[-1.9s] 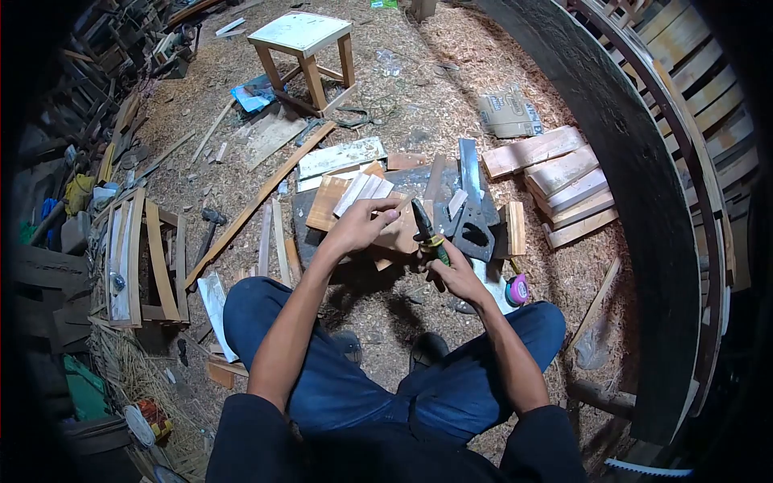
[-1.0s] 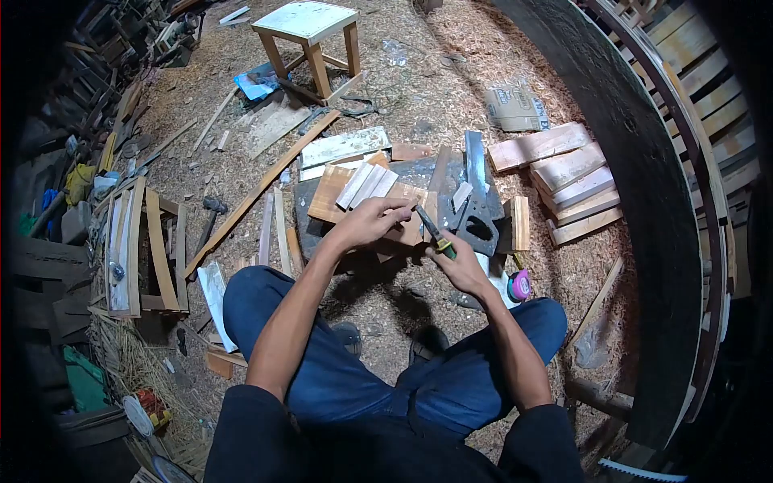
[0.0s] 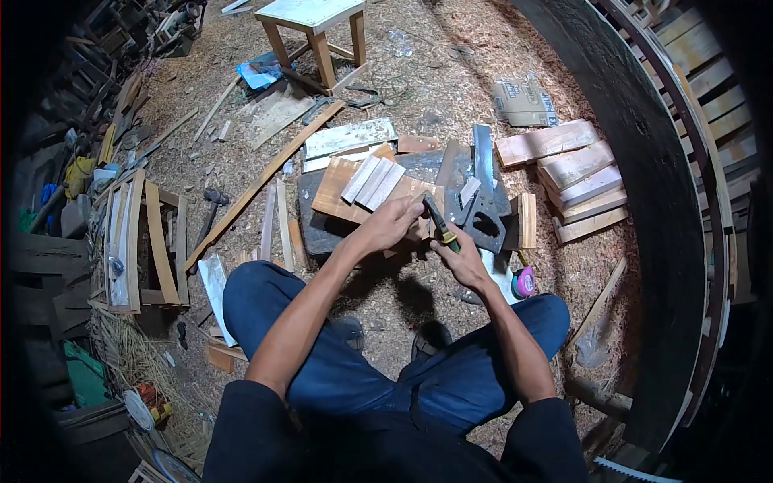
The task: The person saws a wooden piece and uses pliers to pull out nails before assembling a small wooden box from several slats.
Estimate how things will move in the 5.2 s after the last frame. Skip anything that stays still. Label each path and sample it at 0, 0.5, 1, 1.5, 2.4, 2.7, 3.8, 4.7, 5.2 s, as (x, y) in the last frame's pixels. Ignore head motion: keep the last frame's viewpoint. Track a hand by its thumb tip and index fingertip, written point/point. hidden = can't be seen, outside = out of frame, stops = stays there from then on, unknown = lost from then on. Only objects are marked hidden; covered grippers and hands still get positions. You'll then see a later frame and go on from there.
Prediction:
green and yellow pliers: (443, 229) (444, 228) (447, 245) (468, 220) (461, 211) (461, 213) (450, 234) (457, 237) (451, 237)
small tan wooden slat: (415, 203) (415, 200) (411, 200) (407, 200) (416, 204) (420, 219) stops
left hand: (421, 207)/(414, 215) (418, 204)/(406, 218) (389, 203)/(379, 213) (406, 204)/(395, 214) (409, 200)/(402, 196) (404, 215)/(404, 204) (412, 226)/(414, 212) stops
right hand: (433, 245)/(437, 239) (447, 239)/(450, 223) (428, 260)/(433, 252) (455, 225)/(455, 224) (444, 226)/(454, 213) (447, 229)/(457, 216) (452, 259)/(459, 234) (451, 253)/(461, 230) (461, 253)/(463, 239)

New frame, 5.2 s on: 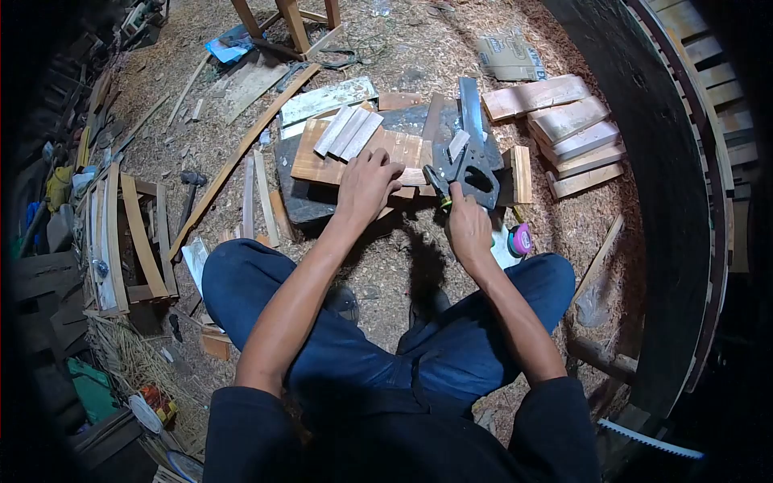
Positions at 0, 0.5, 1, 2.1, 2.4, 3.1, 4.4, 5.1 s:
green and yellow pliers: (442, 193) (451, 187) (448, 174) (434, 168) (437, 167) (457, 166) (446, 167) (438, 193)
left hand: (399, 183)/(399, 170) (399, 183)/(398, 169) (397, 185)/(393, 172) (395, 184)/(393, 171) (395, 184)/(393, 172) (402, 186)/(399, 168) (404, 151)/(413, 180) (405, 152)/(393, 182)
right hand: (455, 210)/(455, 194) (452, 203)/(459, 180) (438, 190)/(462, 160) (428, 187)/(442, 162) (429, 185)/(445, 158) (449, 183)/(465, 165) (446, 184)/(454, 156) (452, 186)/(418, 191)

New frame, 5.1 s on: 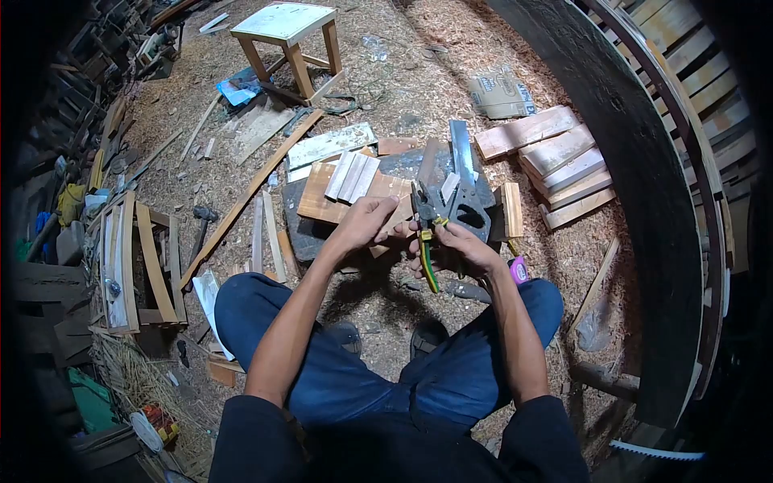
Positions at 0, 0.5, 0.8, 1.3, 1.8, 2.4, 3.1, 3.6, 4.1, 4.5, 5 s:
green and yellow pliers: (426, 232) (433, 236) (425, 234) (439, 206) (442, 199) (434, 201) (453, 188) (438, 186) (402, 195) (388, 197) (392, 213)
small tan wooden slat: (400, 214) (407, 220) (399, 226) (395, 203) (345, 169) (352, 172) (352, 183) (351, 183) (350, 182) (343, 182) hidden
left hand: (397, 196)/(387, 224) (408, 215)/(395, 240) (399, 222)/(400, 244) (393, 209)/(391, 215) (354, 178)/(338, 165) (372, 200)/(340, 163) (375, 205)/(339, 173) (366, 198)/(337, 174) (347, 190)/(327, 174) (349, 192)/(329, 176) (382, 185)/(374, 171)
right hand: (438, 225)/(410, 231) (418, 248)/(418, 259) (410, 248)/(416, 249) (430, 205)/(427, 219) (432, 192)/(433, 207) (424, 221)/(444, 210) (434, 204)/(459, 199) (426, 198)/(443, 192) (396, 210)/(413, 193) (380, 212)/(397, 190) (502, 207)/(523, 193)

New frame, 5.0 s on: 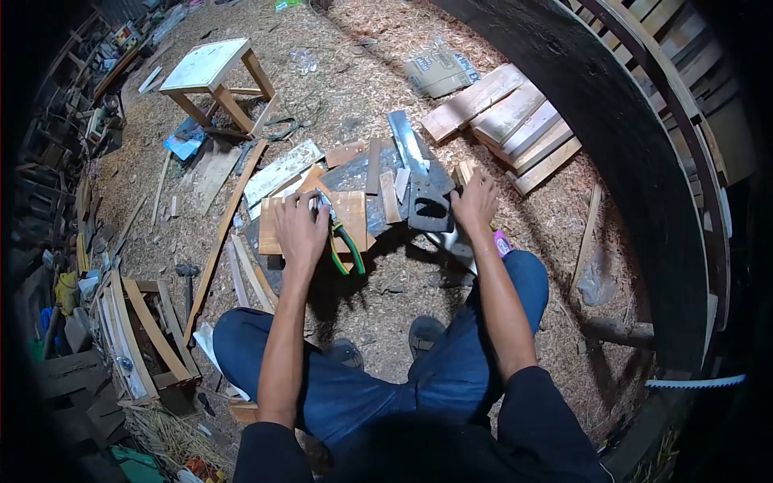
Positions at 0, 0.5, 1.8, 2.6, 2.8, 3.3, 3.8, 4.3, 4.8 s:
flat brown wooden panel: (314, 223) (314, 223) (314, 223) (321, 223) (318, 223) (324, 216) (337, 210) (330, 215) (341, 209)
partly assembled slatted wooden box: (467, 179) (492, 166) (277, 219) (249, 224) (247, 222) (228, 217) (210, 227) (220, 234) (249, 236)
left hand: (324, 207)/(313, 195) (323, 202)/(311, 188) (251, 251)/(222, 220) (239, 251)/(225, 237) (238, 249)/(225, 236) (220, 245)/(209, 236) (207, 251)/(195, 245) (217, 253)/(202, 250) (241, 257)/(233, 252)
right hand: (459, 190)/(478, 170) (499, 183)/(516, 154) (350, 212)/(352, 173) (351, 217)/(376, 196) (349, 217)/(360, 209) (362, 199)/(370, 198) (379, 187)/(387, 185) (364, 192)/(385, 175) (381, 190)/(394, 187)

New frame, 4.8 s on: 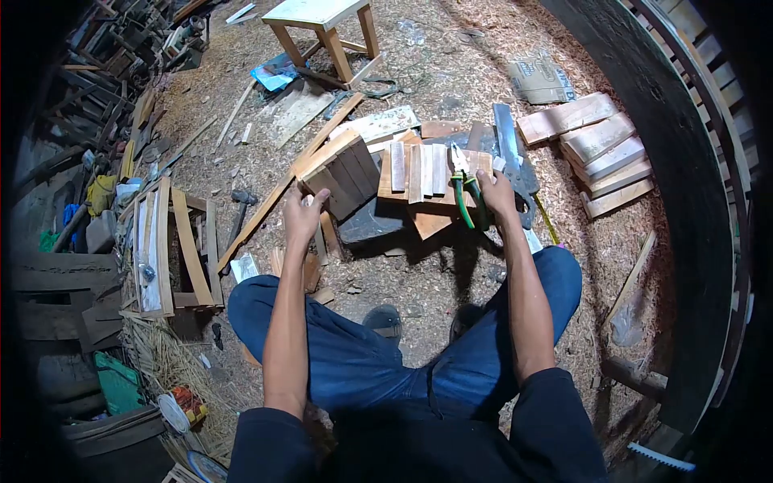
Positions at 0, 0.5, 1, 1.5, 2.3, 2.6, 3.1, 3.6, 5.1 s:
flat brown wooden panel: (435, 176) (475, 176) (494, 179) (489, 170) stops
partly assembled slatted wooden box: (339, 174) (386, 157) (407, 145) (394, 159) (399, 179) (400, 181) (399, 179) (398, 178) (396, 184)
left hand: (325, 192)/(314, 186) (378, 174)/(355, 166) (401, 160)/(375, 152) (380, 176)/(361, 157) (381, 193)/(359, 161) (380, 194)/(365, 157) (376, 187)/(362, 157) (365, 191)/(361, 167) (359, 178)/(357, 172)
right hand: (478, 170)/(488, 172) (520, 175)/(523, 178) (533, 198)/(535, 202) (511, 204)/(520, 211) (433, 185)/(442, 158) (434, 183)/(443, 158) (433, 184)/(442, 160) (424, 196)/(422, 162) (426, 189)/(436, 157)

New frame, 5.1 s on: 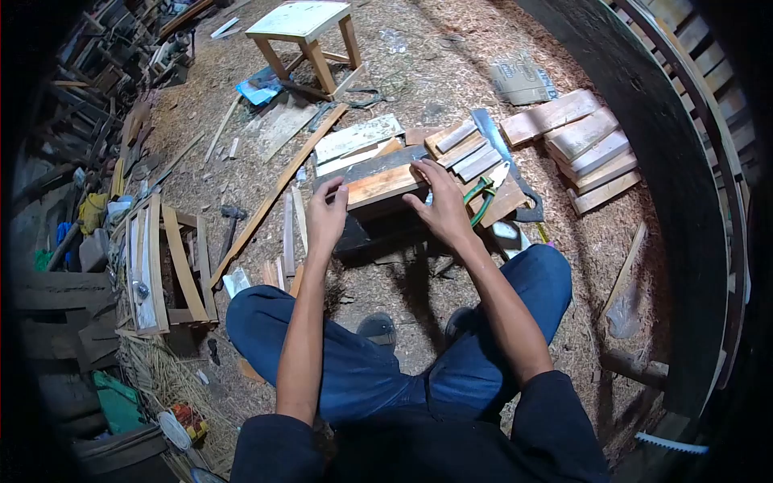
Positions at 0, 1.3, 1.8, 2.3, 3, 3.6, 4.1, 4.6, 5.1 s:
small pale wooden slat: (457, 136) (463, 134) (438, 130) (385, 156) (354, 205) stops
left hand: (345, 188)/(342, 183) (449, 145)/(445, 134) (430, 147)/(421, 142) (378, 180)/(375, 174) (328, 201)/(325, 192) (338, 190)/(337, 187) stops
right hand: (411, 195)/(418, 163) (499, 163)/(506, 154) (496, 157)/(500, 148) (470, 150)/(471, 142) (361, 216)/(366, 201) (355, 219)/(361, 206) (355, 220)/(360, 208) (356, 218)/(356, 195) (357, 218)/(360, 197)

